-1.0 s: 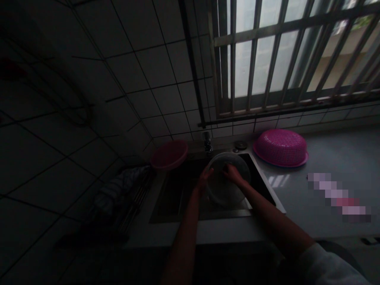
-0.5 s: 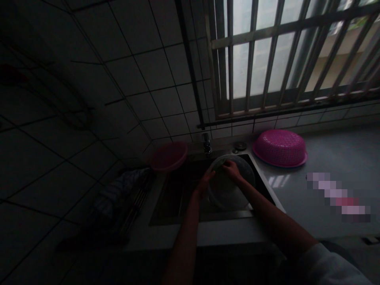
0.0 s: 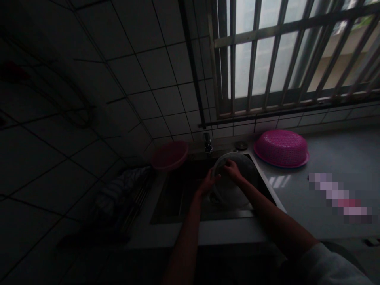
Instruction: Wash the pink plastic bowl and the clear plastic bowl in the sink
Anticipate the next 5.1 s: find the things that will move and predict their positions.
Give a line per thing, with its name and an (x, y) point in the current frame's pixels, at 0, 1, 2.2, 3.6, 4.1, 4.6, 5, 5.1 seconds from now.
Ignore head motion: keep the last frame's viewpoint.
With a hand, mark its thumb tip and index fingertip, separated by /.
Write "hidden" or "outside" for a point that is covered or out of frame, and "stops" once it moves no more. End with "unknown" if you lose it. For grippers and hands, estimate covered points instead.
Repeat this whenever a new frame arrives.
dark scouring pad: (223, 169) (227, 164) (229, 164) (209, 183) (211, 183) (218, 174) (223, 167) (214, 178)
left hand: (219, 174)/(217, 169) (216, 172)/(218, 168) (219, 176)/(216, 168) (212, 169)/(214, 169) (214, 170)/(215, 168) stops
right hand: (218, 169)/(217, 166) (222, 164)/(220, 163) (222, 164)/(221, 162) (210, 184)/(207, 182) (213, 182)/(209, 179) (213, 182)/(210, 178) (219, 168)/(217, 165) (213, 180)/(211, 177)

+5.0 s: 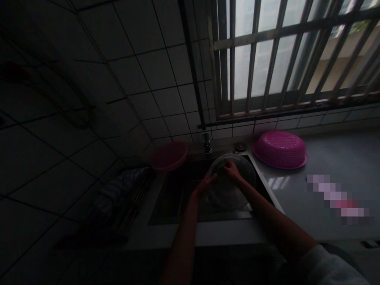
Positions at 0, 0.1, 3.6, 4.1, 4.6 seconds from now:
dark scouring pad: (223, 168) (213, 179) hidden (225, 174) hidden
right hand: (219, 169)/(217, 167) (213, 181)/(211, 178) unknown

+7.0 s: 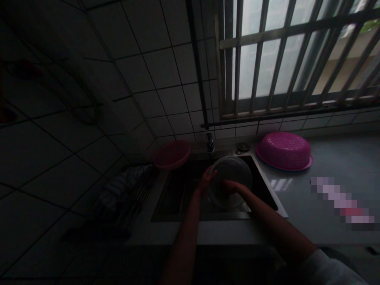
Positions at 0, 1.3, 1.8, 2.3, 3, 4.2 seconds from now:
dark scouring pad: (221, 188) (213, 179) (215, 183) (213, 185) (223, 176) (216, 184)
right hand: (225, 196)/(222, 194) (216, 183)/(212, 178) (217, 185)/(214, 182) (213, 188)/(210, 183) (223, 177)/(220, 175) (215, 184)/(214, 182)

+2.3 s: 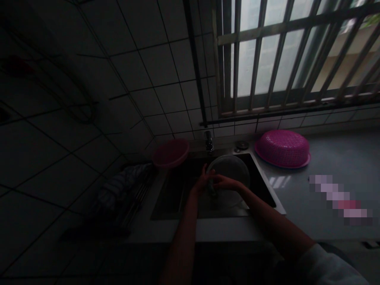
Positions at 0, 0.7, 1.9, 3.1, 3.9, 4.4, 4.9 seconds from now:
dark scouring pad: (212, 184) (221, 174) (214, 183) hidden (223, 168) stops
left hand: (214, 170)/(211, 165) (214, 169)/(215, 164) (219, 174)/(213, 164) (220, 174)/(217, 165) (219, 174)/(217, 168) (219, 173)/(220, 166) (217, 171)/(220, 168)
right hand: (212, 186)/(208, 182) (222, 176)/(219, 173) (213, 182)/(213, 180) (213, 183)/(214, 181) (219, 167)/(218, 165) stops

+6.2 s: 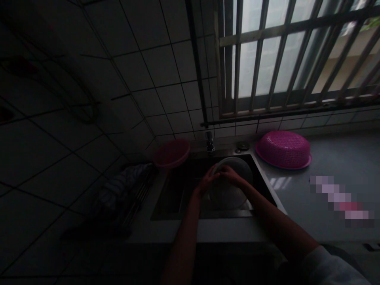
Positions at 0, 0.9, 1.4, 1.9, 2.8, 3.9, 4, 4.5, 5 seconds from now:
dark scouring pad: hidden (220, 169) (217, 177) (213, 179) hidden (221, 170) (221, 171) hidden hidden
right hand: (218, 174)/(217, 172) (220, 169)/(219, 169) (215, 177)/(215, 176) (213, 180)/(212, 178) (217, 179)/(214, 178) (220, 168)/(218, 166) (220, 168)/(218, 166) (217, 175)/(214, 172) (217, 175)/(213, 172)

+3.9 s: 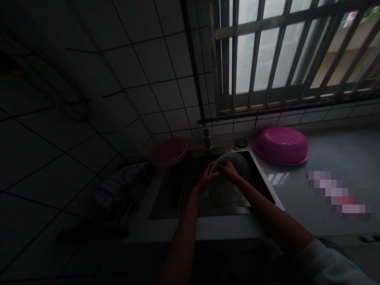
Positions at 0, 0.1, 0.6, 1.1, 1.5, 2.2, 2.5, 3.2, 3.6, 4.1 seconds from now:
dark scouring pad: (219, 168) (219, 169) hidden hidden hidden (223, 165) (212, 177) (222, 164) (215, 171) (212, 178)
left hand: (219, 173)/(216, 162) (219, 174)/(217, 162) (219, 174)/(217, 163) (219, 174)/(217, 163) (219, 173)/(217, 162) (219, 173)/(216, 164) (215, 169)/(213, 161) (216, 169)/(218, 163) (219, 173)/(215, 165) (212, 166)/(209, 162)
right hand: (218, 166)/(216, 164) (218, 166)/(216, 164) (215, 172)/(212, 170) (215, 173)/(211, 170) (215, 172)/(212, 169) (218, 164)/(217, 162) (211, 178)/(210, 175) (220, 161)/(219, 160) (214, 174)/(211, 169) (213, 178)/(211, 175)

